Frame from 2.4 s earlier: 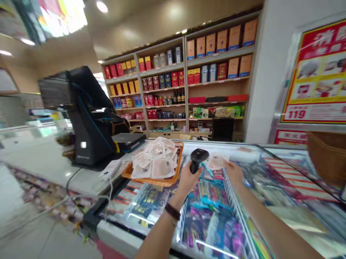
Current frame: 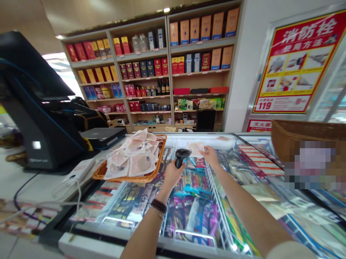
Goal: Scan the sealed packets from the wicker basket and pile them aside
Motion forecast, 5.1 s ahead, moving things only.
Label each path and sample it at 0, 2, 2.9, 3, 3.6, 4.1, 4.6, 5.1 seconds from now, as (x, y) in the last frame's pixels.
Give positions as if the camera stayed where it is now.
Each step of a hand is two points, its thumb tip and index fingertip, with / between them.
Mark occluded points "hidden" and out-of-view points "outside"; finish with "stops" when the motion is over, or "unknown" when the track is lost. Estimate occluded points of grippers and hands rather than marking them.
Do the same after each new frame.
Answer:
black handheld barcode scanner: (182, 156) (97, 158) (170, 143) (175, 148) (175, 155) (176, 154) (177, 154) (180, 155)
clear packet with beige pads: (196, 150) (130, 140) hidden hidden hidden hidden hidden hidden
clear packet with beige pads: (223, 139) (223, 139) (223, 136) (225, 138) (224, 139) (215, 152) (200, 156) (196, 153)
left hand: (187, 163)/(182, 165) (105, 162)/(104, 167) (177, 149)/(172, 152) (182, 153)/(176, 156) (181, 160)/(176, 162) (182, 160)/(178, 160) (183, 161)/(178, 162) (187, 163)/(182, 164)
right hand: (200, 151)/(201, 149) (136, 139)/(138, 134) (224, 135)/(227, 132) (225, 139)/(229, 135) (224, 144)/(222, 143) (215, 150)/(217, 150) (201, 156)/(202, 153) (198, 153)/(198, 152)

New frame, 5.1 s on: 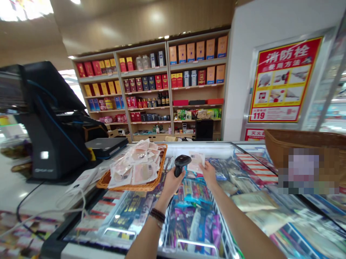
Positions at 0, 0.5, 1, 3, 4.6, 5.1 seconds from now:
black handheld barcode scanner: (181, 163) (182, 163) (155, 153) (189, 164) (212, 162) (210, 167)
clear packet with beige pads: hidden hidden hidden hidden (148, 151) (181, 160)
left hand: (188, 170)/(183, 172) (188, 171)/(182, 172) (162, 160)/(157, 163) unknown

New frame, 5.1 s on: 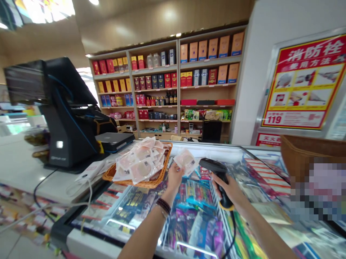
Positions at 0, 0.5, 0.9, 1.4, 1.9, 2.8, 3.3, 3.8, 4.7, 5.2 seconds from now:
black handheld barcode scanner: (217, 171) (212, 178) (214, 178) (220, 176) (283, 180) (255, 164) (199, 164) (198, 170) (199, 172) (233, 171)
clear packet with beige pads: (185, 160) (187, 165) (187, 165) (191, 168) (244, 174) (252, 177) (257, 178) stops
clear packet with beige pads: hidden hidden hidden hidden hidden hidden (136, 160) (175, 161) (182, 168) (193, 169)
left hand: (187, 167)/(182, 161) (188, 170)/(185, 165) (188, 170)/(185, 164) (191, 172)/(187, 167) (243, 177)/(236, 170) (185, 156)/(186, 148) (142, 173)/(140, 163) (170, 162)/(170, 160) (182, 172)/(177, 166) (190, 170)/(186, 166)
right hand: (210, 176)/(217, 187) (211, 184)/(216, 192) (212, 185)/(217, 192) (218, 182)/(225, 191) (272, 181)/(282, 195) (246, 167)/(254, 181) (195, 169)/(201, 177) (194, 177)/(199, 182) (196, 178)/(202, 187) (228, 177)/(235, 188)

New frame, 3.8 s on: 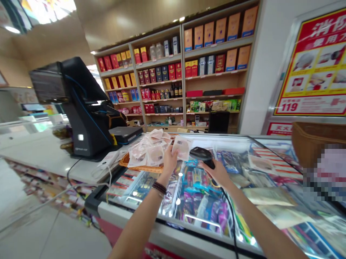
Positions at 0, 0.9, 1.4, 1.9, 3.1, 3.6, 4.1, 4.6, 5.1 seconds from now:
black handheld barcode scanner: (203, 156) (204, 158) (237, 157) (328, 177) (204, 152) (203, 156) (223, 153) (226, 160) (221, 163)
clear packet with beige pads: (182, 148) (188, 155) (198, 156) (254, 163) (261, 165) stops
clear packet with beige pads: (155, 155) (155, 155) (155, 155) (155, 155) (155, 155) (160, 150) (191, 144) (197, 154) (197, 154)
left hand: (177, 150)/(177, 148) (188, 159)/(183, 154) (196, 158)/(192, 154) (249, 164)/(244, 161) (156, 158)/(150, 146) (158, 156)/(157, 156) (190, 150)/(188, 145) (197, 158)/(194, 153) (197, 158)/(194, 153)
right hand: (199, 162)/(204, 167) (201, 163)/(207, 171) (232, 162)/(238, 172) (313, 178)/(329, 196) (198, 155)/(205, 164) (197, 161)/(204, 170) (216, 157)/(221, 165) (220, 164)/(228, 173) (218, 169)/(226, 178)

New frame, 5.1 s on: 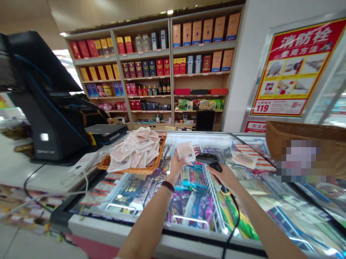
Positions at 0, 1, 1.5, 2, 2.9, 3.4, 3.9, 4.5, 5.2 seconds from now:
black handheld barcode scanner: (209, 160) (253, 164) (293, 175) (239, 153) (193, 155) (194, 155) (198, 155) (196, 157) (201, 158)
clear packet with beige pads: (185, 152) (204, 155) (243, 160) (257, 170) stops
clear packet with beige pads: hidden hidden hidden hidden (149, 145) (177, 160) (181, 161) (177, 149) (178, 150)
left hand: (186, 156)/(183, 151) (204, 156)/(200, 153) (241, 168)/(244, 162) (189, 153)/(192, 148) (152, 154)/(150, 152) (174, 154)/(172, 148) (178, 161)/(175, 157) (174, 151)/(173, 147) (176, 151)/(175, 147)
right hand: (206, 167)/(213, 175) (246, 168)/(254, 180) (281, 175)/(290, 190) (232, 156)/(238, 166) (188, 159)/(195, 166) (189, 160)/(195, 166) (193, 159)/(199, 164) (193, 163)/(199, 168) (199, 164)/(206, 171)

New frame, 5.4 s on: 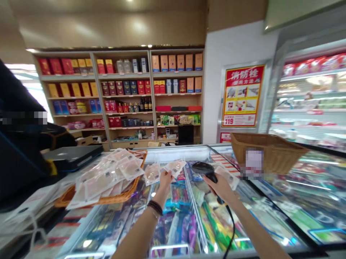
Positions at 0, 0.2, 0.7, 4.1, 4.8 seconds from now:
black handheld barcode scanner: (205, 170) (228, 171) (239, 173) (248, 173) (190, 167)
clear packet with beige pads: (175, 168) (194, 167) (220, 172) stops
clear packet with beige pads: (152, 173) (152, 173) (152, 173) (152, 173) (160, 171)
left hand: (173, 168)/(172, 166) (192, 167)/(191, 166) (206, 172)/(206, 169) (208, 165)/(206, 167) (158, 176)/(156, 169)
right hand: (202, 176)/(209, 184) (224, 176)/(231, 185) (235, 178)/(241, 187) (242, 177)/(251, 189) (186, 172)/(192, 180)

